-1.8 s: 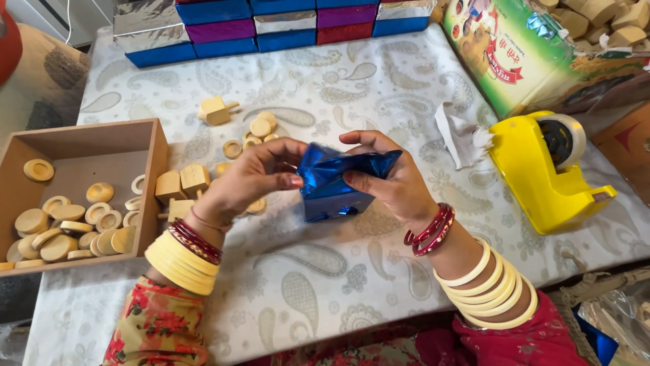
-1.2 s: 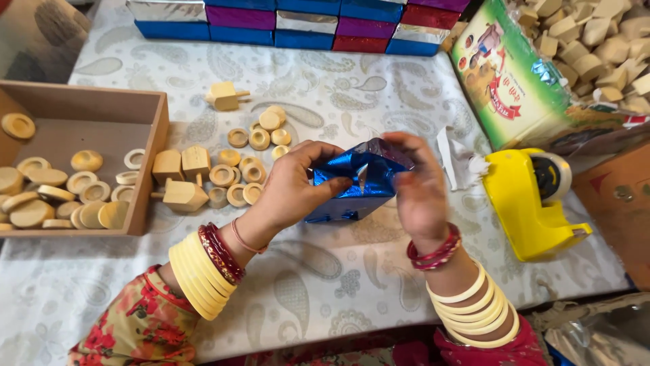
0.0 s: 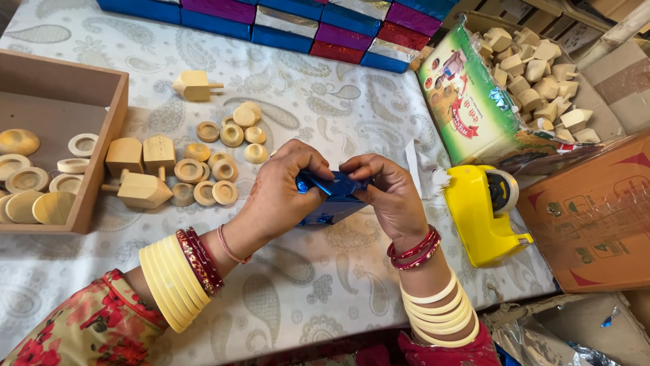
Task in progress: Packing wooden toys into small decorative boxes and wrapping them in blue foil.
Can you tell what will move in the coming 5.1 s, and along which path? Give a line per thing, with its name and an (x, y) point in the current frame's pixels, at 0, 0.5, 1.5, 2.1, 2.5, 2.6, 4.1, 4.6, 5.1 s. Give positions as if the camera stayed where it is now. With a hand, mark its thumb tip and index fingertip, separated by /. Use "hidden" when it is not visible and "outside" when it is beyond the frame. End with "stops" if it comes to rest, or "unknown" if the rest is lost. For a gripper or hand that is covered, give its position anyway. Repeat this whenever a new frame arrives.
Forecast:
blue foil-wrapped box: (333, 197) (333, 198) (327, 193) (328, 190) (331, 188) (332, 187) (324, 184) (325, 186) (319, 186)
left hand: (321, 189)/(325, 176) (319, 192)/(327, 177) (315, 201)/(324, 189) (323, 207)/(323, 191) (329, 192)/(325, 170) (329, 190)/(326, 156) (312, 186)/(302, 154) (318, 189)/(304, 159) (313, 184)/(301, 160)
right hand: (354, 193)/(357, 178) (352, 197)/(358, 184) (346, 200)/(356, 192) (346, 202)/(351, 194) (350, 205)/(353, 193) (350, 204)/(354, 195) (470, 157)/(488, 145) (504, 221)/(500, 227) (527, 218)/(522, 214)

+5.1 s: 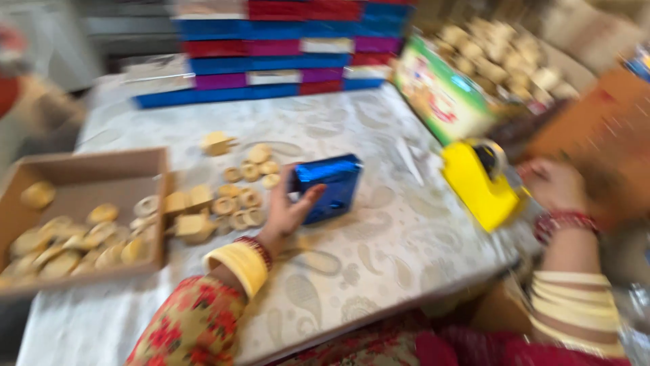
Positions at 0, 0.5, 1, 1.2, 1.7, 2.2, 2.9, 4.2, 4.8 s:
blue foil-wrapped box: (327, 188) (322, 174) (322, 177) (325, 173) (316, 164) (320, 165) (312, 169) (327, 175) (324, 169)
left hand: (321, 188)/(308, 171) (314, 177)/(302, 157) (321, 178)/(307, 163) (322, 176)/(302, 163) (319, 171)/(295, 164) (320, 172)/(296, 164) (282, 165)/(276, 146) (290, 160)/(287, 148) (346, 198)/(315, 154)
right hand: (526, 178)/(521, 176) (527, 206)/(537, 193) (522, 212)/(543, 203) (489, 196)/(508, 176) (335, 164)/(349, 131) (339, 168)/(356, 131) (326, 187)/(316, 165) (362, 149)/(349, 141) (326, 191)/(326, 152)

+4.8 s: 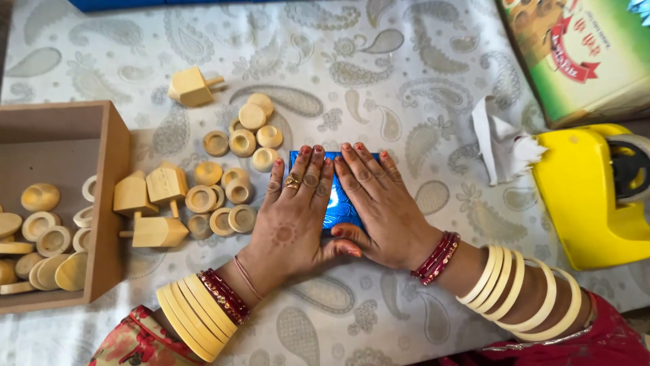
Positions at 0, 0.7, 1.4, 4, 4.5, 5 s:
blue foil-wrapped box: (335, 191) (340, 194) (366, 143) hidden hidden outside
left hand: (361, 250)/(325, 159) (333, 256)/(310, 165) (334, 221)/(299, 160) unknown
right hand: (332, 231)/(342, 157) (373, 269)/(359, 164) (390, 202)/(404, 131) (357, 197)/(340, 155) (355, 197)/(339, 155) (350, 198)/(335, 154)

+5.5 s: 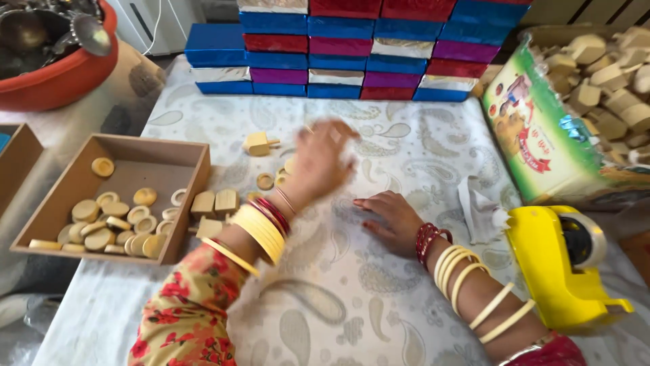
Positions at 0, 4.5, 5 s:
right hand: (364, 226)/(355, 203) outside outside

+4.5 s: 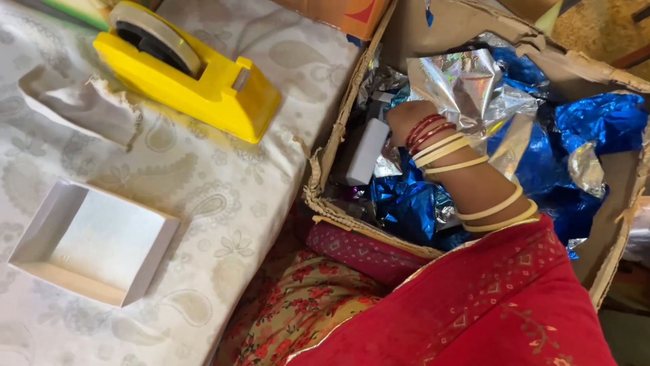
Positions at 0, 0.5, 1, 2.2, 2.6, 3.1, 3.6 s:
open white box tray: (94, 242) (94, 242) (94, 242) (67, 246) (41, 310) outside outside
pink printed box lid: hidden hidden hidden hidden (350, 89) outside outside
white cardboard box base: (368, 151) (361, 174) (355, 194) hidden (336, 83) outside outside
right hand: (390, 144)/(397, 125) (367, 156)/(349, 134) (347, 166)/(357, 161) (356, 178)/(341, 165) (375, 86)/(347, 42) unknown

